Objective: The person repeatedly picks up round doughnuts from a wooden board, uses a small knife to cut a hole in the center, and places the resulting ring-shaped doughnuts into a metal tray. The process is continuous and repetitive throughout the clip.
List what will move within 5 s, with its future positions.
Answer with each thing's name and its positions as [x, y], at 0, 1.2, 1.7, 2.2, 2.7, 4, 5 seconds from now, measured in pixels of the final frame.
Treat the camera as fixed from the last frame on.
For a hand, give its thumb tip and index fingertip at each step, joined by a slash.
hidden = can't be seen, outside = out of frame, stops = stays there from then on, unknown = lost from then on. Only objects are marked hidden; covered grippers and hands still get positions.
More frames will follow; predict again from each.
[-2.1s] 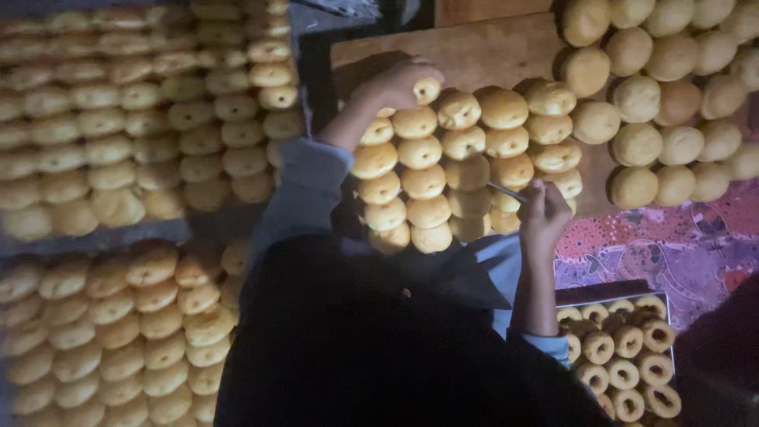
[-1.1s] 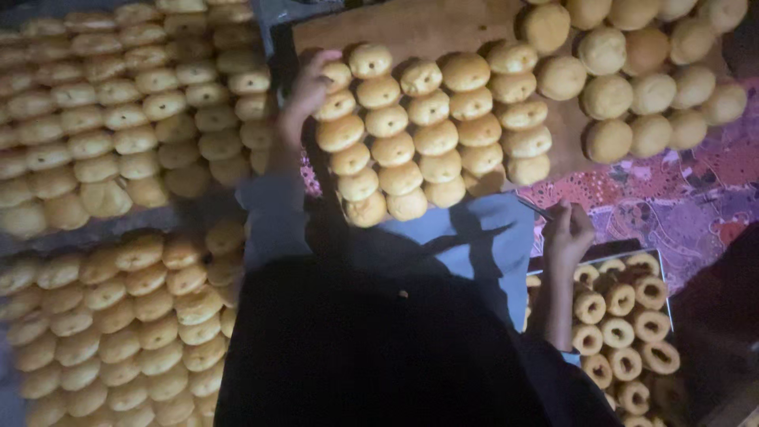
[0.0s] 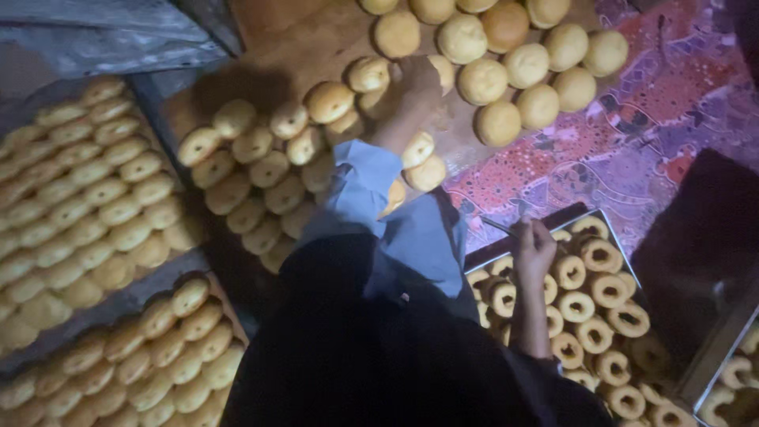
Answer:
small metal knife: [498, 225] [342, 294] [374, 267] [404, 241] [434, 216] [414, 253] hidden
round golden doughnut: [436, 75] [308, 310] [310, 301] [298, 277] [245, 121] [236, 114] [236, 114]
round golden doughnut: [397, 34] [397, 34] [397, 34] [397, 34] [397, 34] [348, 216] [324, 306]
left hand: [442, 89]/[428, 63] [316, 278]/[317, 257] [315, 266]/[319, 252] [346, 273]/[319, 227] [260, 133]/[263, 99] [319, 211]/[350, 195] [324, 287]/[332, 267]
right hand: [526, 219]/[514, 230] [342, 284]/[347, 287] [347, 265]/[352, 273] [343, 229]/[353, 239] [463, 201]/[460, 213] [444, 240]/[438, 253] [353, 289]/[362, 297]

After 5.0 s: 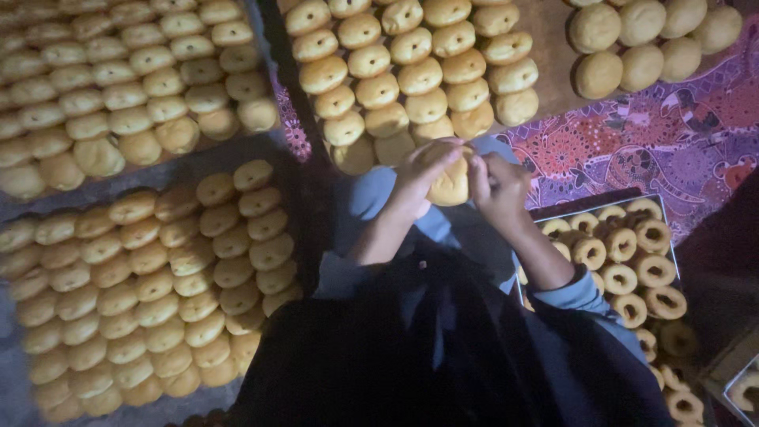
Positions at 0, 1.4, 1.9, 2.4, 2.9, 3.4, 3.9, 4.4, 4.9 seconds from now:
small metal knife: hidden [581, 114] [595, 132] [584, 139] [503, 141] [474, 167] [487, 166] [548, 141] [603, 119]
round golden doughnut: [448, 176] outside outside stops
round golden doughnut: hidden hidden hidden outside [449, 132] [443, 161] [458, 168] [467, 163] [513, 33]
left hand: [454, 156]/[460, 145] [425, 17]/outside unknown
right hand: [484, 162]/[485, 177] [632, 100]/[608, 121] [640, 117]/[621, 137] [625, 125]/[609, 143] [547, 135]/[536, 145] [495, 149]/[488, 162] [509, 153]/[498, 163] [505, 138]/[503, 150] [644, 117]/[625, 125]

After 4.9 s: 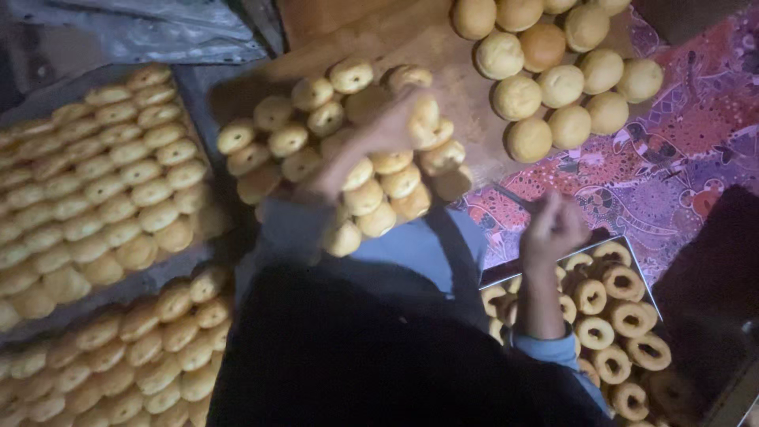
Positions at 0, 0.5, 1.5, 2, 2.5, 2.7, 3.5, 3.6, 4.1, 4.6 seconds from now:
small metal knife: [515, 197] [537, 223] [498, 246] hidden hidden hidden [545, 217] [587, 213] [573, 222] [563, 174]
round golden doughnut: [423, 116] [397, 58] [391, 47] stops
round golden doughnut: [529, 139] [529, 139] [444, 216] [411, 258] [417, 253] [426, 241] [489, 198] [493, 172] [491, 157] [474, 161]
left hand: [424, 142]/[436, 92] [401, 70]/[412, 37] [437, 203]/[442, 190] [397, 267]/[398, 247] [392, 256]/[397, 248] [409, 249]/[411, 240] [506, 229]/[520, 180] [512, 201]/[527, 154] [502, 149]/[526, 123] [418, 258]/[416, 246]
right hand: [551, 194]/[537, 200] [573, 219]/[559, 232] [530, 246]/[520, 250] [425, 277]/[428, 283] [407, 276]/[412, 281] [436, 259]/[437, 267] [571, 205]/[565, 214] [623, 207]/[606, 215] [606, 216]/[594, 226] [562, 181]/[555, 181]

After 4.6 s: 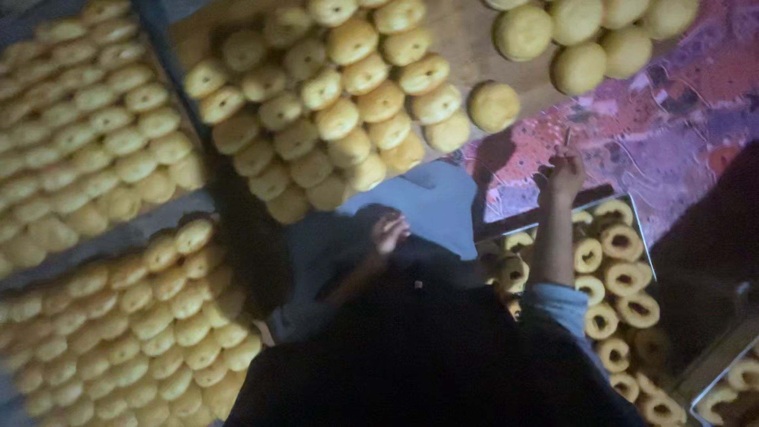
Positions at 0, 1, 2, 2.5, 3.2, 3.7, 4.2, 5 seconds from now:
small metal knife: [567, 142] hidden hidden hidden [465, 208] [468, 192] [477, 129] [515, 193]
wooden board: [427, 53] [427, 53] [384, 40] [396, 44] [399, 74] [400, 72] [397, 66] [397, 66]
round golden doughnut: [522, 32] [522, 32] [522, 32] [522, 32] [522, 32] [522, 32] [522, 32] [503, 73]
left hand: [405, 220]/[405, 208] [294, 215]/[296, 201] [289, 221]/[289, 209] [283, 215]/[291, 206] [269, 196]/[270, 181] [278, 201]/[280, 197] [312, 197]/[308, 191] [504, 97]/[477, 59]
right hand: [565, 150]/[557, 150] [474, 127]/[471, 114] [469, 137]/[471, 111] [486, 134]/[474, 130] [481, 163]/[474, 172] [473, 163]/[476, 168] [458, 146]/[469, 149] [506, 201]/[503, 202]

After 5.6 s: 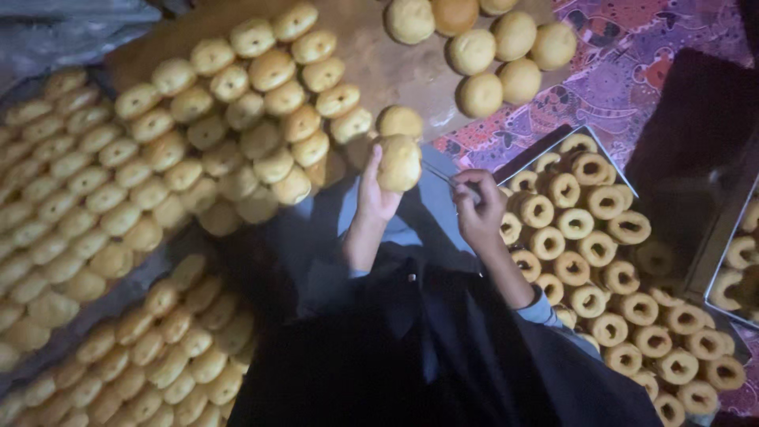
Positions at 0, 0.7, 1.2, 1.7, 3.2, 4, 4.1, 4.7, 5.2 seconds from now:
small metal knife: [440, 174] hidden hidden hidden [478, 171] [395, 197] [385, 214] [361, 273] hidden
round golden doughnut: [397, 164] [376, 244] [381, 246] [386, 236] [378, 133] stops
round pale doughnut: [409, 18] [409, 18] [409, 18] [409, 18] [395, 34] [361, 188] [349, 203] [324, 261] [356, 273]
left hand: [378, 149]/[389, 137] [379, 222]/[375, 201] [386, 226]/[386, 209] [378, 212]/[382, 204] [398, 27]/[367, 22] [333, 176]/[343, 152] [324, 196]/[332, 167] [315, 253]/[316, 224] [359, 250]/[360, 228]
right hand: [465, 184]/[462, 181] [405, 225]/[409, 238] [402, 228]/[405, 238] [405, 212]/[410, 224] [501, 166]/[497, 171] [421, 204]/[422, 201] [412, 217]/[413, 218] [384, 267]/[385, 270] [384, 249]/[383, 260]

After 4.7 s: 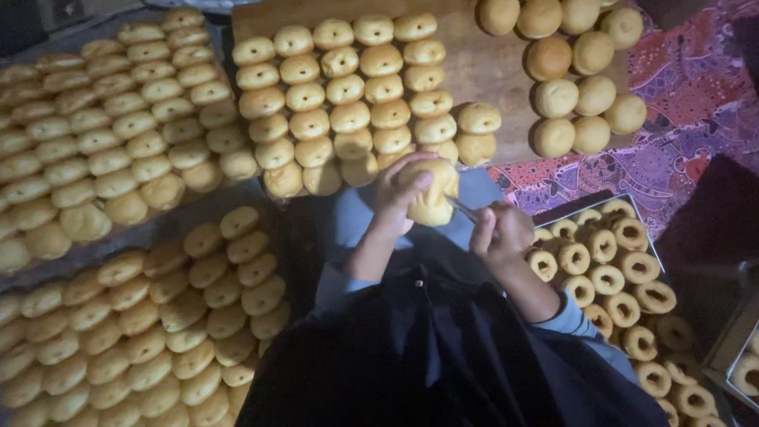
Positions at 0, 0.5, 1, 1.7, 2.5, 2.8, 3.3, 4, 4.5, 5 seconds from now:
small metal knife: [463, 209] hidden hidden hidden [560, 165] [558, 200] [528, 186] [491, 198] hidden hidden
round pale doughnut: [431, 192] [451, 218] [445, 215] [465, 207] [476, 101] stops
round golden doughnut: [498, 14] [498, 14] [498, 14] [498, 14] [498, 14] [498, 14] [501, 24] [466, 183] [449, 218] [444, 220]
left hand: [430, 179]/[434, 159] [458, 195]/[460, 180] [453, 194]/[453, 185] [461, 187]/[462, 182] [453, 126]/[481, 102] [472, 97]/[482, 72] [497, 38]/[481, 17] [459, 175]/[468, 157] [458, 199]/[463, 186] [450, 195]/[455, 184]
right hand: [488, 206]/[484, 212] [484, 197]/[477, 210] [468, 194]/[465, 208] [477, 184]/[476, 193] [594, 156]/[583, 169] [588, 192]/[577, 203] [554, 175]/[547, 185] [514, 190]/[510, 199] [481, 202]/[483, 214] [470, 192]/[470, 205]

